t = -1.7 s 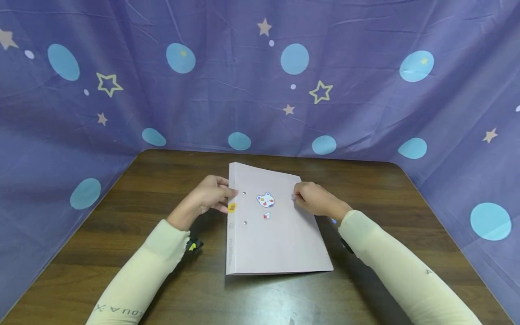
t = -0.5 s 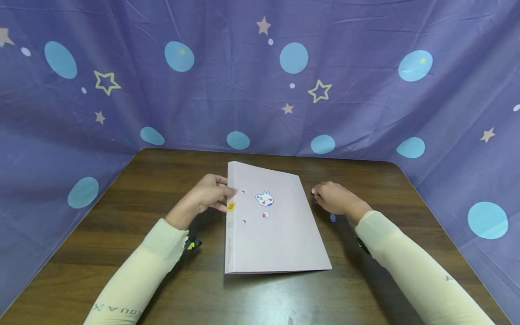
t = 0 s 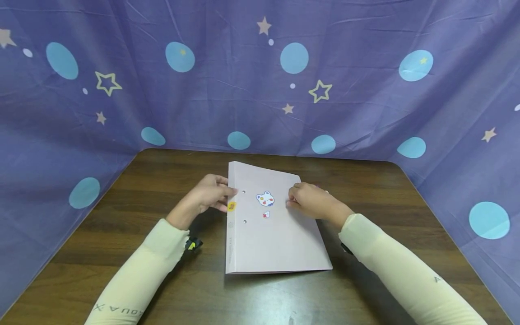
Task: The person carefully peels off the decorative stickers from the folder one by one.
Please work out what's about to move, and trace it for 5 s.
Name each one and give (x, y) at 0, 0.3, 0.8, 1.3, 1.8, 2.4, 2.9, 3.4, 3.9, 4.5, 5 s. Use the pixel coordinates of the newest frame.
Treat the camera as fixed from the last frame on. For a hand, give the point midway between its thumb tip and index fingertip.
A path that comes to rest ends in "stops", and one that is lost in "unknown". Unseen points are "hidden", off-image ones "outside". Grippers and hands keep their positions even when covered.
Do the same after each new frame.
right hand: (286, 205) (274, 210) (262, 216) (260, 215) (260, 216) (261, 215) (261, 212) (262, 210) (270, 203) (301, 189) (321, 186)

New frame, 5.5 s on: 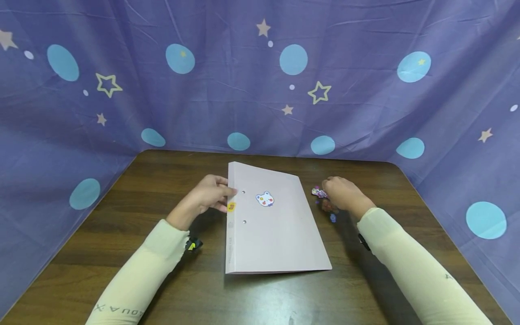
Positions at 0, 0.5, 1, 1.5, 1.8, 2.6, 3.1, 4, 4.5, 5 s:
right hand: (323, 193) (308, 193) (286, 198) (271, 203) (267, 203) (265, 204) (265, 205) (266, 203) (266, 200) (268, 198)

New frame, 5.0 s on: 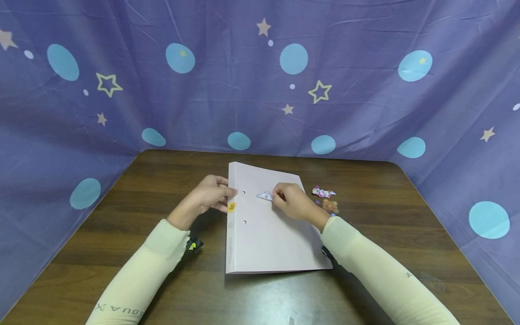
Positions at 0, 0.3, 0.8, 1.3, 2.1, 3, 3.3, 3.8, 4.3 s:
pale pink folder: (272, 220) (271, 220) (272, 220) (271, 220) (271, 220) (268, 214) (267, 212) (269, 206) (272, 204)
paint palette sticker: (266, 196) (267, 194) (277, 185) (307, 179) (315, 193) stops
small yellow sticker: (232, 207) (232, 207) (232, 207) (232, 207) (232, 207) (232, 207) (232, 207) (232, 207) (249, 174)
left hand: (229, 190) (229, 189) (228, 188) (228, 188) (228, 188) (228, 179) (229, 173) (235, 163) (241, 158)
right hand: (268, 198) (269, 196) (282, 185) (310, 181) (323, 187) (277, 189) (255, 189) (245, 182) (249, 171)

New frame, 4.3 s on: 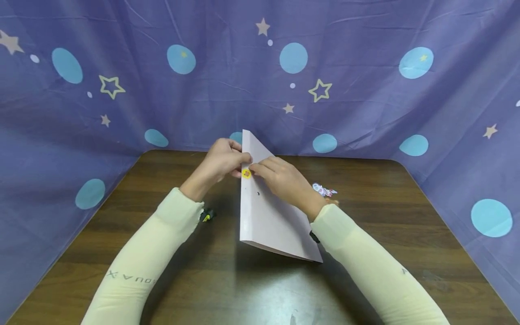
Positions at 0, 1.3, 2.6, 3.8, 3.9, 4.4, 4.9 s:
small yellow sticker: (246, 173) (245, 174) (263, 167) (311, 186) stops
right hand: (249, 170) (248, 170) (261, 168) (319, 195) (316, 192) (275, 175) (250, 176)

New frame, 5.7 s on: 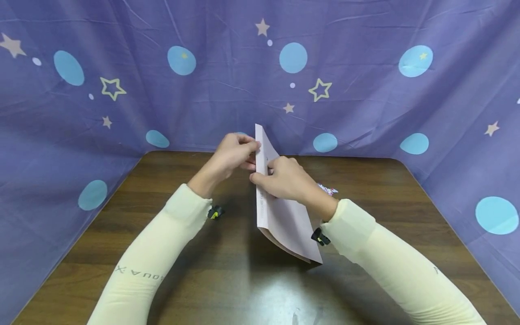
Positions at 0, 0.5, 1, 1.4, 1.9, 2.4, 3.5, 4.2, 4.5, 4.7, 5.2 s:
pale pink folder: (280, 199) (289, 191) (299, 180) (298, 177) (289, 173) (274, 181) (261, 203) stops
left hand: (254, 146) (251, 159) (266, 181) (268, 185) (248, 180) (232, 177) (224, 188) stops
right hand: (257, 181) (273, 173) (306, 152) (310, 143) (313, 147) (309, 169) (294, 207) (294, 208) (294, 202) (292, 194) (290, 186)

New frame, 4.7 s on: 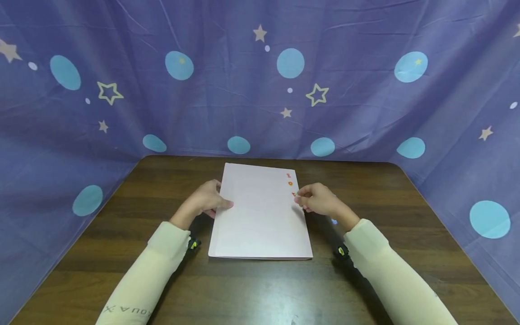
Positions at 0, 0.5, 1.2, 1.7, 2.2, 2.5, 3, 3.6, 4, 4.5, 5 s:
tiny red-orange sticker: (293, 194) (293, 194) (293, 193) (293, 194) hidden hidden hidden (302, 187) (308, 189) (314, 191) hidden
right hand: (290, 198) (287, 190) (289, 196) (290, 196) (293, 196) (293, 195) (290, 193) (301, 188) (311, 193) (313, 190) (297, 185)

